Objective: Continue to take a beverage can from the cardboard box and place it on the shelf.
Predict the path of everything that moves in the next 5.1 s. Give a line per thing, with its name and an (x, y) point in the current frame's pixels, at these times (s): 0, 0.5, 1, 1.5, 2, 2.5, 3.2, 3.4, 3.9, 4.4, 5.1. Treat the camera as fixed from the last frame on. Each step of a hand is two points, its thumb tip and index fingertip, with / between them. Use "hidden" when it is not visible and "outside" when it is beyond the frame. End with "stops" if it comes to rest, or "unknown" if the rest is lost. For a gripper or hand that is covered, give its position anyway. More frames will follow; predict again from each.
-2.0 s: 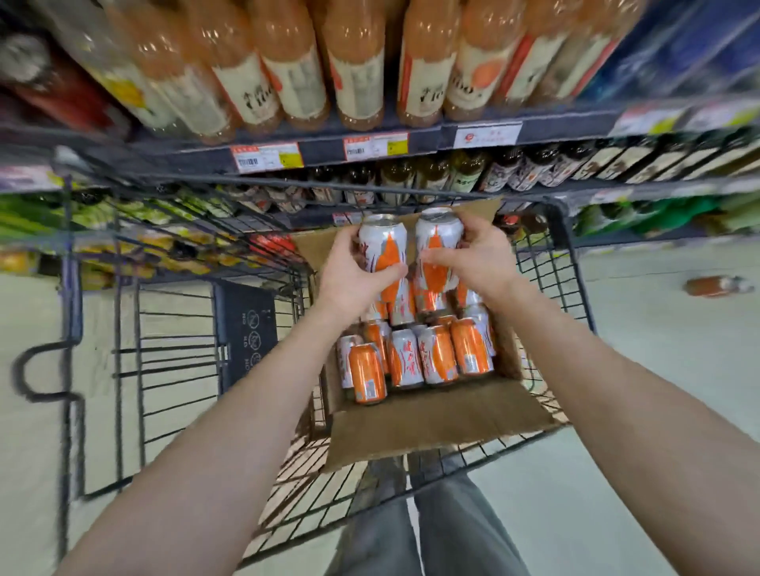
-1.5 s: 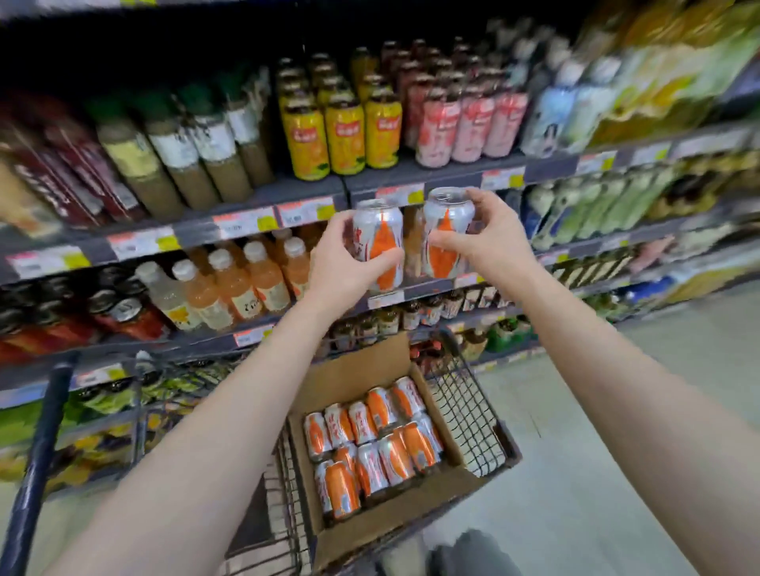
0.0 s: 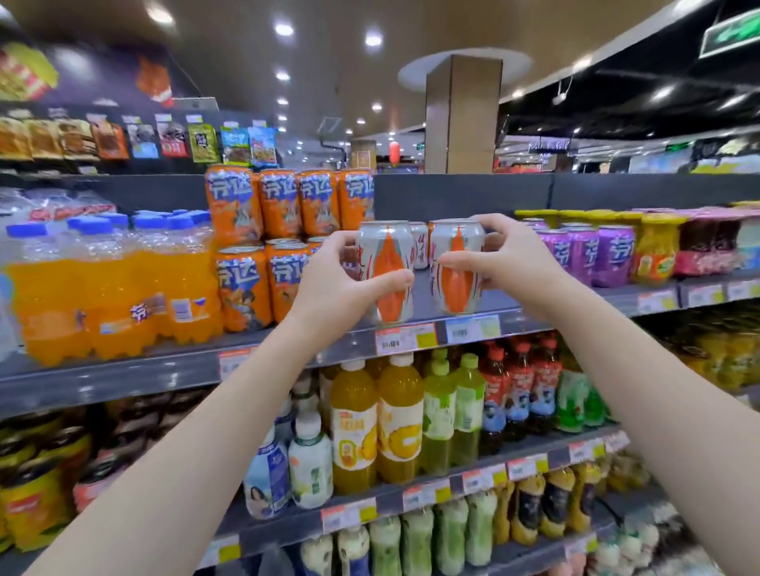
silver and orange beverage can: (387, 271) (429, 247) (457, 239) (472, 243) (473, 244) (479, 246) (466, 250) (461, 247) (455, 246) (464, 244) (464, 244)
silver and orange beverage can: (456, 266) (444, 261) (430, 252) (426, 249) hidden hidden (432, 246) stops
left hand: (410, 273)/(378, 239) (442, 252)/(416, 224) (466, 248)/(436, 216) (479, 254)/(451, 221) (484, 249)/(453, 224) (489, 259)/(460, 226) (460, 268)/(443, 235) (461, 268)/(445, 234) (459, 265)/(445, 233) (465, 262)/(451, 237) (362, 369)/(336, 331)
right hand: (441, 260)/(457, 232) (433, 260)/(444, 236) (422, 249)/(434, 228) (419, 247)/(432, 228) (461, 196)/(452, 219) (465, 245)/(470, 225) (454, 243)/(468, 238) (451, 241)/(459, 238) (450, 239)/(456, 238) (470, 245)/(459, 234) (412, 363)/(410, 340)

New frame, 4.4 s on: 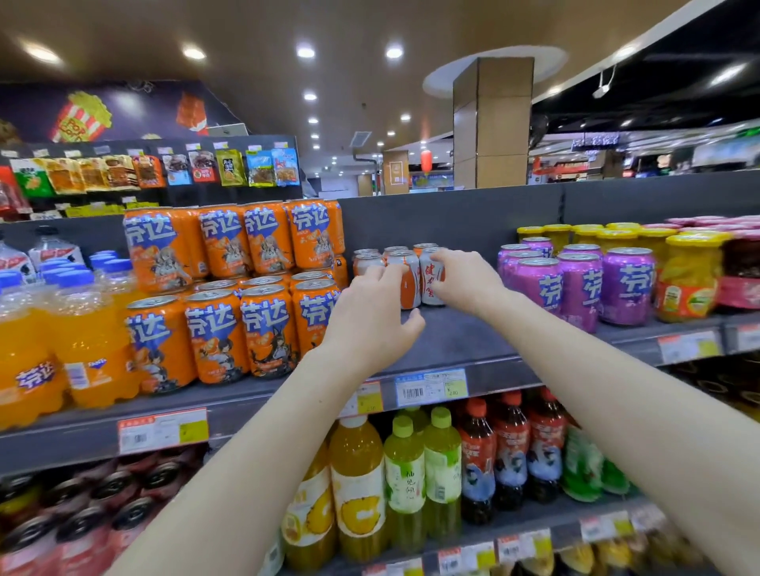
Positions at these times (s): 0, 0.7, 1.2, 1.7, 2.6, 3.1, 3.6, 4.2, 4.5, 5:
left hand: (416, 309)/(403, 277) (222, 479)/(208, 419) outside outside outside outside outside outside outside outside
right hand: (440, 281)/(431, 267) (309, 460)/(319, 422) outside outside outside outside outside outside outside outside

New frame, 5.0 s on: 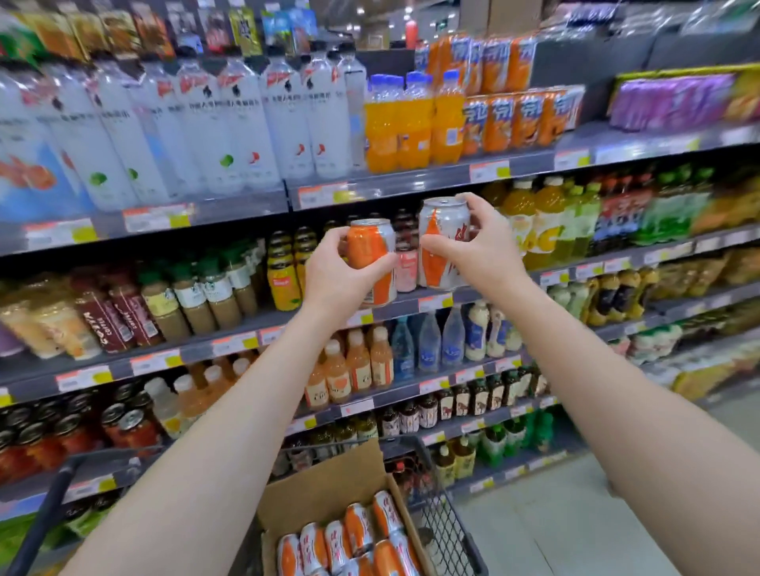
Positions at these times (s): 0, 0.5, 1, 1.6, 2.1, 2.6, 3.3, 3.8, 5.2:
silver and orange beverage can: (372, 261) (573, 158) (637, 120) (614, 92) (624, 86) (627, 86) (634, 87) (634, 81) (572, 104)
silver and orange beverage can: (444, 242) (640, 149) (674, 121) (610, 102) (578, 112) (570, 111) (579, 108) (598, 106) (598, 106)
left hand: (396, 255)/(365, 234) (586, 150)/(539, 121) (646, 113)/(602, 87) (620, 90)/(590, 69) (622, 86)/(597, 64) (623, 86)/(595, 63) (628, 88)/(603, 64) (633, 86)/(601, 52) (588, 96)/(579, 67)
right hand: (417, 236)/(452, 197) (631, 141)/(641, 103) (667, 109)/(674, 83) (602, 101)/(613, 77) (576, 107)/(580, 88) (570, 104)/(576, 86) (585, 83)/(591, 77) (614, 77)/(606, 71) (557, 100)/(561, 82)

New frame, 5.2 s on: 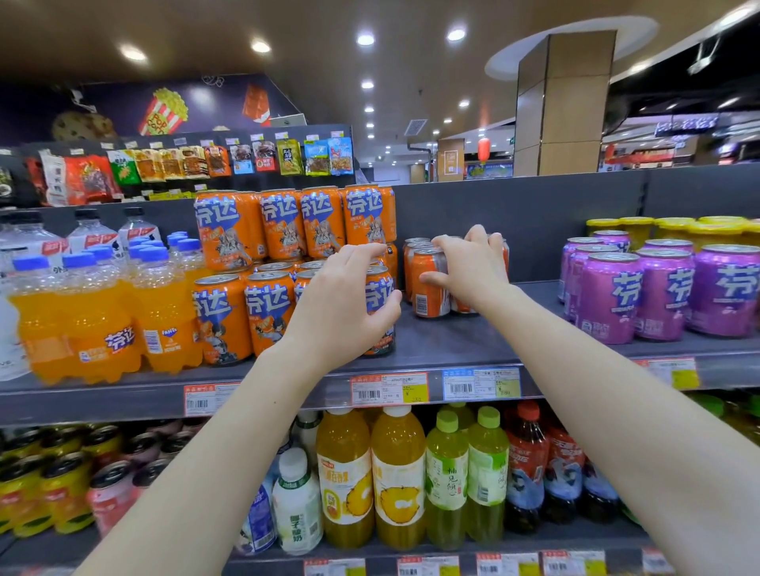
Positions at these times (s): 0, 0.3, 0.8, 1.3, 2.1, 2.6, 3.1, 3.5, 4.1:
left hand: (396, 290)/(383, 243) (396, 293)/(382, 243) (391, 295)/(376, 247) (379, 330)/(366, 273) outside outside outside outside outside
right hand: (422, 270)/(438, 242) (418, 271)/(437, 244) (436, 264)/(441, 234) (465, 328)/(466, 309) outside outside outside outside outside

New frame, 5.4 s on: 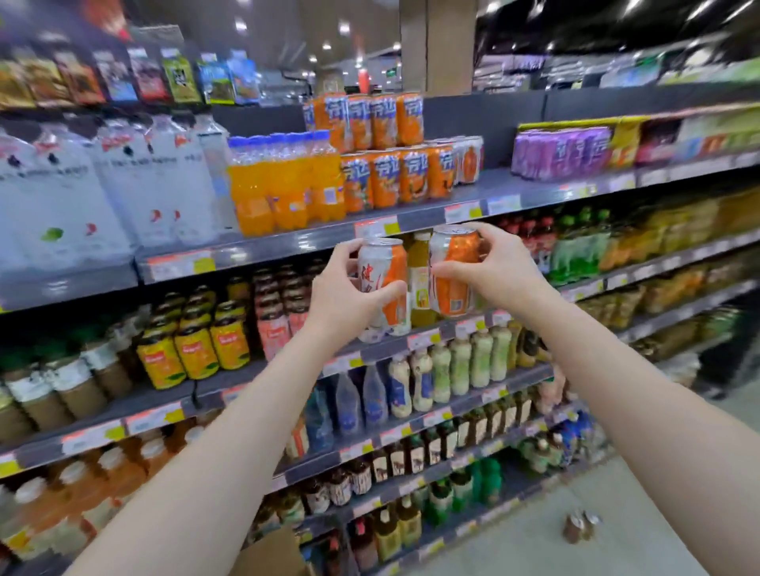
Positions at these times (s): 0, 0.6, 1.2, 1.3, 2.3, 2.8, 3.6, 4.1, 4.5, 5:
silver and orange beverage can: (384, 285) (513, 202) (505, 165) (503, 163) (490, 158) (484, 159) (462, 167) stops
silver and orange beverage can: (454, 270) (566, 199) (531, 154) (522, 157) (486, 159) stops
left hand: (404, 285)/(372, 245) (543, 199)/(506, 164) (525, 161)/(499, 134) (524, 160)/(496, 134) (507, 157)/(488, 130) (508, 153)/(482, 129) (488, 159)/(472, 128) (476, 164)/(460, 136) (490, 174)/(474, 144) (465, 316)/(437, 299)
right hand: (432, 270)/(453, 233) (560, 190)/(568, 156) (526, 146)/(533, 126) (517, 149)/(525, 129) (486, 153)/(492, 145) (494, 135)/(480, 141) (467, 152)/(470, 140) (473, 159)/(478, 144) (505, 183)/(493, 161) (507, 298)/(493, 286)

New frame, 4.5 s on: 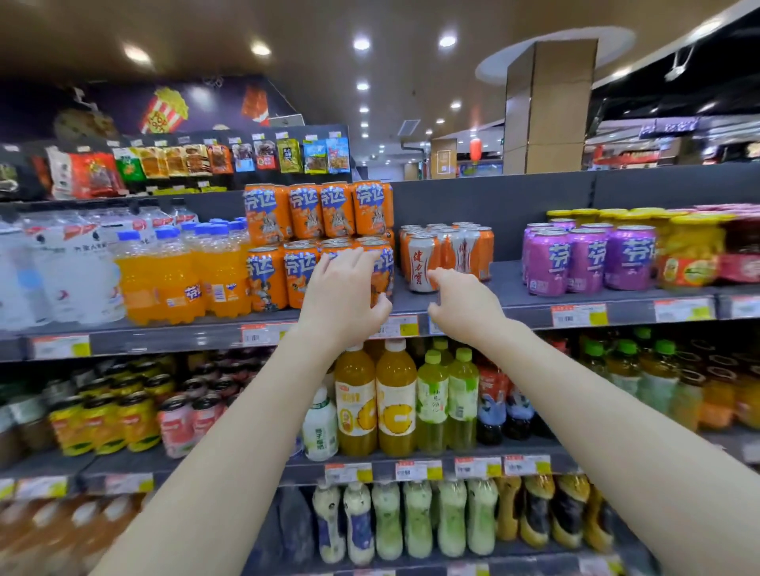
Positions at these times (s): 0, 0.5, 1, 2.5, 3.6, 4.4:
left hand: (383, 294)/(375, 253) (248, 513)/(239, 467) outside outside outside outside
right hand: (434, 302)/(430, 270) (351, 490)/(346, 461) outside outside outside outside/(48, 519)

